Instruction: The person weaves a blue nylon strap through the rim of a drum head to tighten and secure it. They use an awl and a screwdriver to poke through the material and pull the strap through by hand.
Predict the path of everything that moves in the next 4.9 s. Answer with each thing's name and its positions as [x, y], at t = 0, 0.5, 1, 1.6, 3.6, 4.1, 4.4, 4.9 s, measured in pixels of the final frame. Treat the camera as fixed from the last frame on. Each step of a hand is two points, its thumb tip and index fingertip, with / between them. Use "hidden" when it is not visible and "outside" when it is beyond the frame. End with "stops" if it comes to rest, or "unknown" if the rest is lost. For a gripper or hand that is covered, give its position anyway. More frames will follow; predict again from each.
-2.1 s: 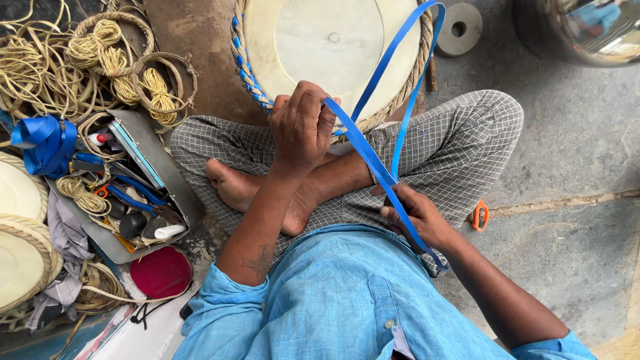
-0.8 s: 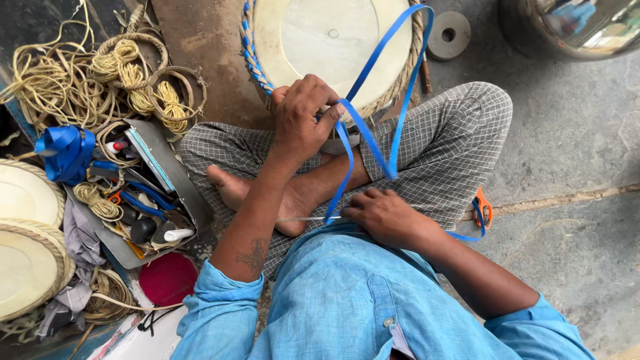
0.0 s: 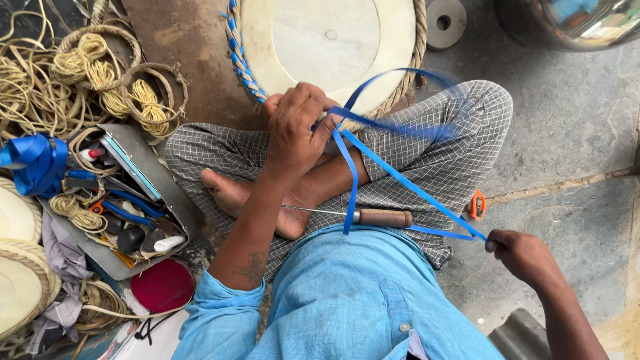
steel drum with cream head: [330, 42] [328, 42] [328, 55] [328, 55] hidden [353, 68] [348, 73] [338, 83]
blue nylon strap: [390, 170] [360, 113] [398, 171] [471, 226] [355, 178] [360, 181] [438, 184] [347, 20]
wooden-handled awl: [368, 216] [368, 216] [368, 216] [368, 216] [368, 216] [368, 216] [368, 216] [371, 243]
left hand: [345, 115]/[337, 108] [340, 112]/[331, 107] [324, 101]/[318, 79] [340, 107]/[332, 84] unknown
right hand: [491, 247]/[487, 246] [376, 167]/[384, 179] [439, 202]/[438, 179] [347, 151]/[363, 153] [370, 194]/[367, 207] [363, 226]/[342, 210] [506, 305]/[474, 274] [403, 232]/[393, 210]

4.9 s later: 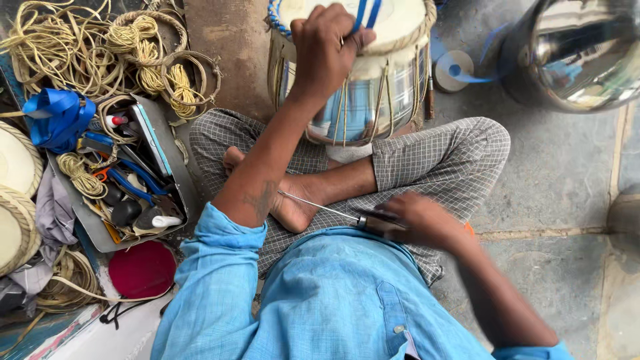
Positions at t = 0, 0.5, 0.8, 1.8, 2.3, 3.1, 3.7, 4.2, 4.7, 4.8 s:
steel drum with cream head: [355, 70] [347, 60] [347, 59] [353, 62] [352, 52] [345, 43] [347, 41] [354, 43] [354, 39] [357, 38]
blue nylon strap: [372, 14] [364, 1] outside [403, 29] [410, 31] [401, 78] [401, 23] [342, 11] [405, 25] [362, 32]
wooden-handled awl: [368, 222] [435, 144] [428, 137] [436, 136] [391, 126] [380, 149] stops
left hand: [376, 32]/[354, 36] [350, 11]/[344, 15] [350, 12]/[345, 17] [385, 48]/[344, 23] [382, 39]/[349, 31] [375, 68]/[362, 61] [363, 47]/[355, 34] [371, 39]/[363, 49] [368, 47]/[369, 59] [373, 51]/[364, 64]
right hand: [395, 223]/[387, 203] [436, 175]/[436, 144] [428, 164]/[432, 128] [449, 150]/[441, 125] [389, 145]/[395, 115] [440, 163]/[441, 146] [518, 140]/[515, 138] [386, 81]/[386, 76] [444, 72]/[445, 70] [389, 69]/[389, 69]

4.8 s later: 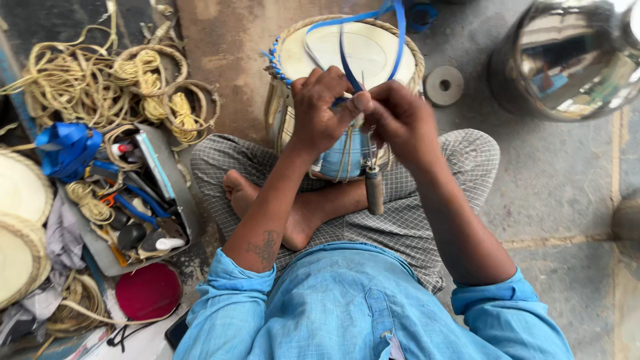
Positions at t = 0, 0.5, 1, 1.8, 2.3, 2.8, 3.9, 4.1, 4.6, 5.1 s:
steel drum with cream head: [345, 75] [344, 69] [355, 73] [360, 81] [360, 81] [360, 83] [353, 76] [358, 82] stops
blue nylon strap: [350, 70] [323, 71] [293, 92] [312, 64] [321, 88] [334, 68] [385, 152] [348, 94] [397, 182] [358, 124]
wooden-handled awl: [373, 178] [373, 178] [373, 178] [375, 171] [396, 181] [347, 227] [368, 201] stops
left hand: [360, 89]/[352, 98] [368, 110]/[359, 102] [363, 93]/[359, 97] [359, 94]/[351, 98] [371, 107]/[357, 108] [373, 110]/[361, 105] [371, 137]/[378, 121] [372, 138]/[378, 123] [373, 136]/[383, 122] [365, 135]/[359, 118]
right hand: [377, 103]/[377, 102] [371, 124]/[370, 123] [381, 121]/[382, 122] [371, 184]/[376, 164] [386, 193]/[393, 174] [366, 232]/[353, 217] [439, 225]/[448, 221] [396, 159]/[406, 150] [446, 267]/[454, 270] [369, 151]/[380, 148]

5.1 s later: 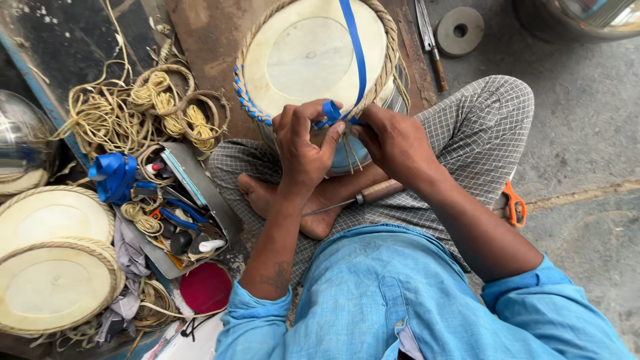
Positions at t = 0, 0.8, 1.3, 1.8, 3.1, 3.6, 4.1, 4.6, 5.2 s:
steel drum with cream head: [320, 70] [322, 70] [321, 81] [327, 81] [326, 76] [329, 81] [331, 76] [344, 87] [327, 96]
blue nylon strap: [335, 112] [356, 136] [374, 160] [352, 129] [356, 140] [343, 136] [347, 125] [360, 104] [372, 145]
wooden-handled awl: [366, 195] [366, 195] [359, 210] [437, 187] [450, 139] [404, 150] [372, 168] [382, 196] [382, 196]
left hand: [344, 123]/[328, 108] [342, 127]/[349, 121] [350, 137]/[338, 111] [336, 93]/[316, 62] [351, 98]/[309, 71] [339, 84]/[304, 63] [343, 77]/[317, 68] [360, 128]/[354, 114] [342, 120]/[336, 114]
right hand: [357, 137]/[371, 130] [367, 145]/[366, 141] [374, 212]/[362, 196] [442, 218]/[440, 180] [459, 165]/[453, 129] [404, 169]/[408, 139] [376, 179]/[365, 155] [408, 169]/[399, 154] [378, 173]/[374, 165]

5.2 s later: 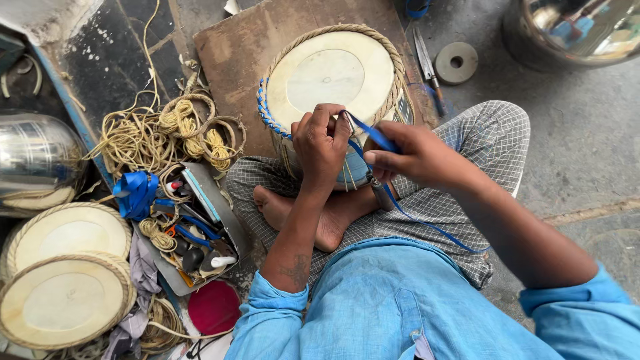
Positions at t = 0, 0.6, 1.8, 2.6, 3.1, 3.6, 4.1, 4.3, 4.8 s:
steel drum with cream head: [334, 95] [341, 94] [342, 82] [344, 84] [337, 89] [334, 94] [342, 86] [336, 89] [336, 91]
blue nylon strap: [372, 135] [454, 139] [369, 171] [386, 165] [370, 160] [373, 162] [370, 118] [363, 108] [372, 151]
wooden-handled awl: [378, 188] [378, 188] [378, 188] [378, 188] [387, 185] [386, 188] [408, 166] [449, 204] [386, 222]
left hand: [347, 116]/[341, 111] [344, 105]/[328, 107] [341, 113]/[358, 114] [365, 125]/[364, 123] [343, 116]/[337, 117] [358, 123]/[351, 121] [353, 80]/[343, 73] [344, 71]/[336, 69] [356, 117]/[348, 113]
right hand: [376, 155]/[373, 151] [568, 194]/[572, 214] [358, 146]/[355, 134] [372, 140]/[378, 137] [389, 156]/[391, 152] [379, 181]/[385, 163] [398, 177]/[400, 155] [439, 212]/[439, 194] [382, 191]/[376, 172]

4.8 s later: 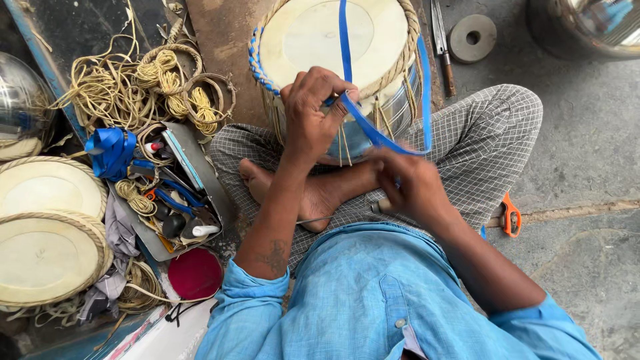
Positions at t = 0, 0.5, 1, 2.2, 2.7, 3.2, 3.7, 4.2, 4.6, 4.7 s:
steel drum with cream head: [340, 62] [338, 53] [330, 48] [346, 55] [346, 55] [346, 55] [346, 55] [346, 57] [345, 54] [344, 51]
blue nylon strap: [375, 135] [389, 136] [392, 131] [378, 145] [366, 140] [368, 126] [368, 117] [382, 134] [373, 129] [371, 123]
wooden-handled awl: [378, 207] [376, 188] stops
left hand: [361, 95]/[352, 89] [368, 100]/[364, 92] [368, 93]/[364, 82] [382, 83]/[385, 66] [320, 120]/[316, 109] [348, 57]/[343, 59] [347, 59]/[349, 50] [358, 112]/[361, 91] stops
right hand: [379, 177]/[374, 156] [366, 119]/[382, 120] [503, 250]/[510, 242] [377, 122]/[390, 114] [373, 132]/[383, 122] [374, 129]/[385, 120] [376, 134]/[385, 126] [401, 170]/[404, 157] [375, 131]/[391, 130] [374, 134]/[388, 135]

